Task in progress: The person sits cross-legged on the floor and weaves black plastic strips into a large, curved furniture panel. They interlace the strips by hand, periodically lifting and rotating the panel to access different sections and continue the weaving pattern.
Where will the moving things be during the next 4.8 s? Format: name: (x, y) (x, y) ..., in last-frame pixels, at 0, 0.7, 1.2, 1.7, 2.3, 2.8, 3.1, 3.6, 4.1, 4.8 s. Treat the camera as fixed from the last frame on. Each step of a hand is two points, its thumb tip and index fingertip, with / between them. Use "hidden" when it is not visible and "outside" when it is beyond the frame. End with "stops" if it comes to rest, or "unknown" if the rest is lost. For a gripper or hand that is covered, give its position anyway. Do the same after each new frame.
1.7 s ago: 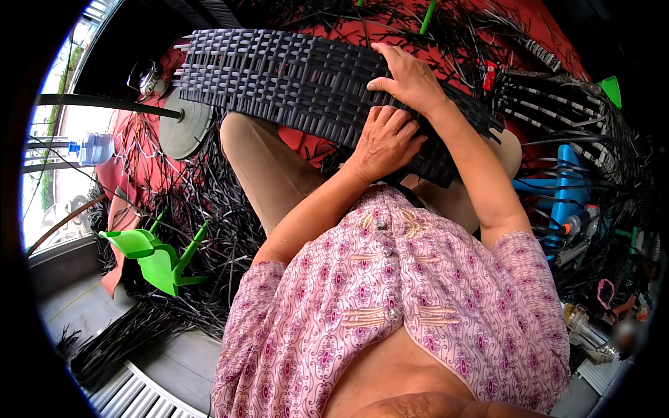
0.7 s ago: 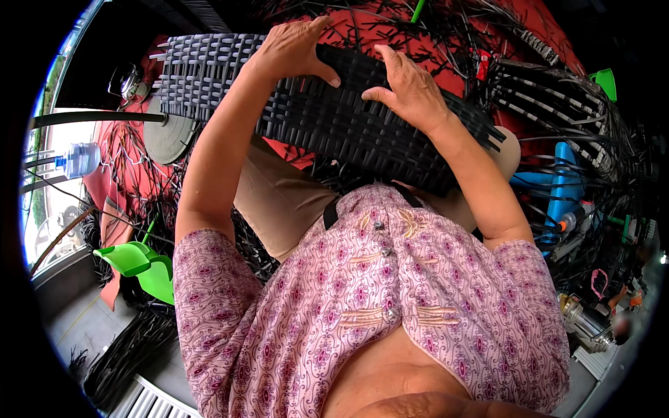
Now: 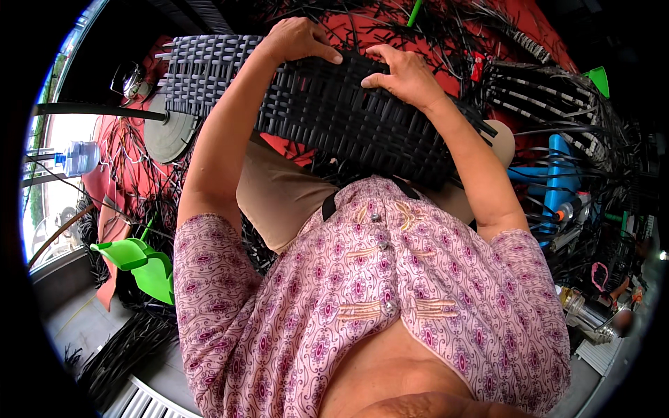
curved black woven panel: (332, 107) (312, 105) (298, 106) (291, 102) (281, 95) (269, 97) (264, 96) (262, 85) (260, 90) (269, 98)
left hand: (336, 60)/(323, 42) (282, 75)/(280, 33) (289, 64)/(284, 37) (235, 69)/(231, 30) (237, 60)/(239, 29) (193, 71)/(190, 29) (195, 64)/(189, 34) (179, 45)/(181, 36) (184, 40)/(182, 39) (176, 65)/(176, 64)
right hand: (365, 82)/(370, 51) (303, 82)/(312, 36) (308, 79)/(318, 36) (265, 76)/(270, 33) (264, 50)/(273, 28) (206, 65)/(214, 33) (211, 60)/(214, 31) (194, 51)/(207, 30) (191, 44)/(200, 34) (188, 62)/(202, 38)

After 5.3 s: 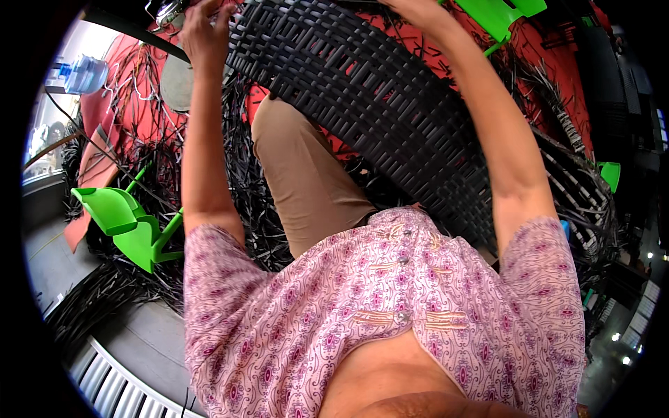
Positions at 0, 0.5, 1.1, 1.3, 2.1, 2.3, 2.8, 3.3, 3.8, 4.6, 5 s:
curved black woven panel: (374, 96) (400, 118) (408, 125) (412, 131) (408, 131) (411, 134) (443, 153) (449, 165) (445, 166) (470, 162) (467, 161)
left hand: (230, 7)/(218, 0) (323, 66)/(319, 43) (336, 47)/(359, 12) (339, 47)/(360, 14) (401, 98)/(420, 61) (405, 98)/(422, 60) (481, 151)/(496, 122) (500, 170)/(504, 153) (484, 185)/(508, 156) (463, 214)/(486, 202) (465, 223)/(486, 207)
right hand: outside (526, 166)/(531, 158) (488, 182)/(516, 161) (487, 180)/(514, 161) (446, 141)/(473, 110) (445, 136)/(470, 109) (511, 194)/(524, 178) (514, 188)/(516, 176) (494, 194)/(516, 172) (521, 201)/(534, 184) (459, 211)/(456, 213)

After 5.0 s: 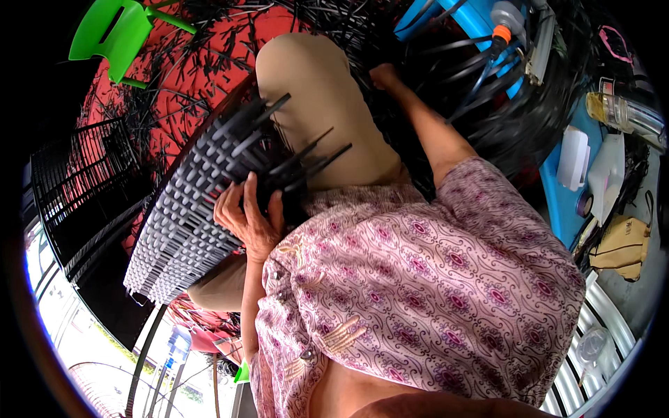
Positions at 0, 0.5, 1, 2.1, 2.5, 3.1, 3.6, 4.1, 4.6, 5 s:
curved black woven panel: (199, 199) (201, 208) (196, 238) (202, 242) (192, 242) (185, 259) stops
black plastic weaving strip: hidden hidden hidden hidden (323, 4) (237, 216) (268, 214) (263, 215) (265, 214) (259, 212)
left hand: (276, 191)/(250, 173) (288, 210)/(258, 194) (285, 242)/(253, 227) (285, 232)/(259, 217) (273, 201)/(251, 186) (226, 227)/(212, 215) (263, 228)/(261, 227) (257, 220)/(255, 221) (255, 218)/(255, 218) (251, 217)/(250, 220)
right hand: (361, 76)/(364, 80) (375, 76)/(378, 71) (375, 74)/(382, 68) (371, 96)/(371, 91) (325, 48)/(326, 37) (248, 217)/(249, 208) (274, 209)/(273, 199) (264, 221)/(266, 217) (268, 221)/(270, 212) (265, 217)/(265, 207)

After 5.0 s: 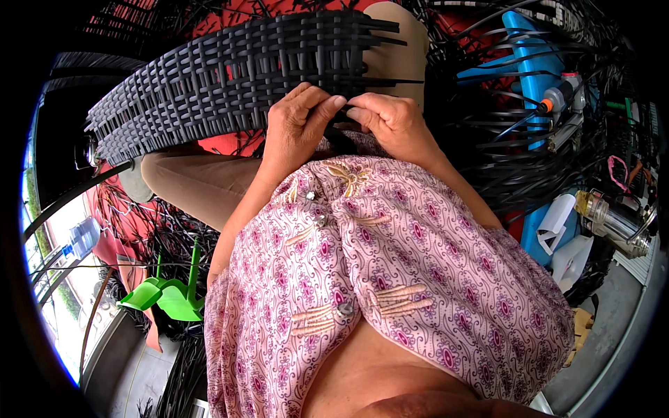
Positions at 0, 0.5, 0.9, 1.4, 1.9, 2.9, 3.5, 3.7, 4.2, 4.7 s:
curved black woven panel: (238, 79) (241, 77) (246, 75) (238, 78) (238, 78) (237, 77) (243, 75) (242, 76) (238, 76) (256, 83)
black plastic weaving strip: (346, 103) (351, 61) (351, 59) (337, 64) (336, 63) (320, 52) (322, 60) (317, 61) (315, 61) (260, 49)
left hand: (339, 99)/(330, 105) (335, 60)/(323, 59) (337, 57)/(325, 58) (325, 62)/(318, 59) (328, 67)/(322, 62) (301, 55)/(300, 58) (311, 58)/(306, 58) (308, 57)/(306, 56) (308, 63)/(307, 65) (249, 54)/(249, 57)
right hand: (349, 112)/(350, 106) (362, 62)/(365, 62) (361, 59)/(365, 58) (343, 64)/(352, 64) (347, 60)/(355, 65) (334, 55)/(332, 55) (330, 58)/(334, 61) (324, 56)/(330, 61) (320, 60)/(328, 59) (271, 65)/(266, 43)

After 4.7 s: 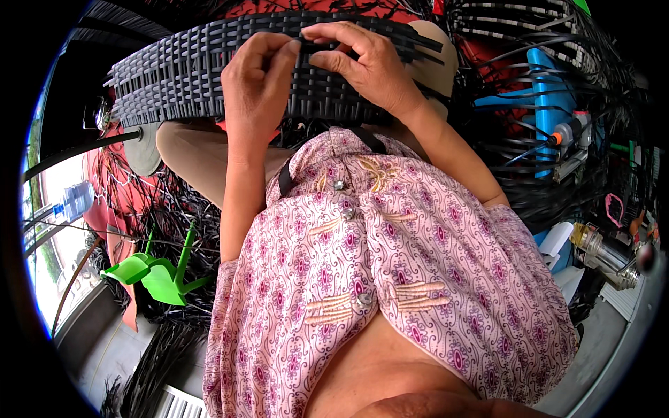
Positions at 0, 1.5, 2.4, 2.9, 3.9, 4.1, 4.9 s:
curved black woven panel: (293, 73) (264, 60) (259, 60) (265, 57) (276, 65) (276, 65) (267, 58)
black plastic weaving strip: (303, 41) (314, 54) (316, 56) (321, 51) (286, 49) (290, 42) (294, 55)
left hand: (291, 43)/(290, 46) (307, 57)/(307, 52) (309, 57)/(308, 51) (312, 57)/(312, 51) (278, 46)/(276, 50) (273, 42)/(273, 45) (284, 54)/(282, 54)
right hand: (311, 58)/(310, 36) (319, 52)/(324, 54) (321, 54)/(325, 53) (322, 58)/(328, 40) (290, 52)/(287, 45) (306, 45)/(306, 43) (301, 52)/(308, 55)

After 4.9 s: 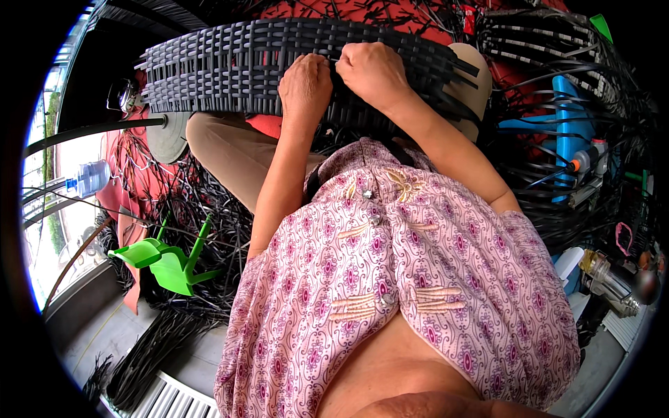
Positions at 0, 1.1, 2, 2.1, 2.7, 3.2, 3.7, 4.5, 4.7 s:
curved black woven panel: (308, 63) (302, 71) (310, 68) (311, 68) (308, 70) (296, 74) (299, 70) stops
black plastic weaving strip: (333, 63) (288, 41) (314, 55) (312, 55) (311, 57) (263, 43) (289, 51) stops
left hand: (324, 61)/(321, 60) (276, 41)/(274, 45) (302, 54)/(300, 51) (302, 55)/(301, 51) (306, 59)/(299, 55) (254, 44)/(254, 47) (283, 55)/(277, 54) (281, 53)/(282, 52) (282, 55)/(282, 52)
right hand: (341, 60)/(347, 64) (298, 54)/(297, 34) (321, 55)/(325, 57) (318, 57)/(325, 58) (316, 56)/(321, 53) (276, 53)/(275, 39) (294, 47)/(301, 47) stops

